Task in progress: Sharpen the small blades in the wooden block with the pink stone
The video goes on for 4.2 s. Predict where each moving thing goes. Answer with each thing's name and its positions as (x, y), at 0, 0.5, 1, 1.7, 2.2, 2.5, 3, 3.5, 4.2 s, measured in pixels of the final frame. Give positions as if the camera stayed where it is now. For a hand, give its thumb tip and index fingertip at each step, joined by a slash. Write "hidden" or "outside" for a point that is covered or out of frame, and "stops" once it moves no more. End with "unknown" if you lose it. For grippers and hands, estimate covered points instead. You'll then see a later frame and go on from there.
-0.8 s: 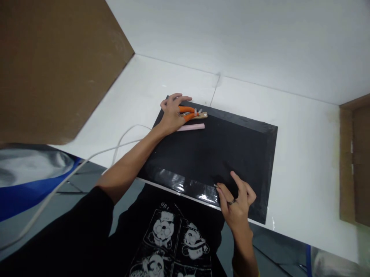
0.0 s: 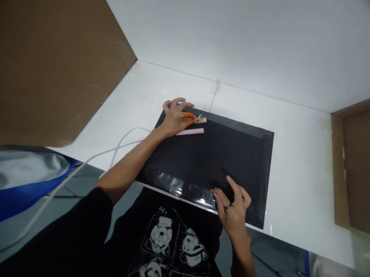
small metal blade: (213, 190) (212, 190) (213, 191) (214, 191) (214, 151) (193, 142) (205, 150) (236, 154) (369, 200)
left hand: (195, 120)/(194, 121) (197, 121)/(194, 122) (196, 121)/(192, 122) (199, 130)/(200, 109) (199, 210)/(208, 173) (191, 222)/(198, 194) (193, 230)/(209, 186) (206, 228)/(217, 168) (233, 228)/(239, 185)
right hand: (218, 194)/(215, 189) (218, 194)/(215, 189) (218, 194)/(215, 190) (219, 195)/(216, 190) (214, 159)/(211, 152) (195, 150)/(192, 145) (203, 158)/(196, 153) (231, 163)/(224, 157) (338, 195)/(305, 166)

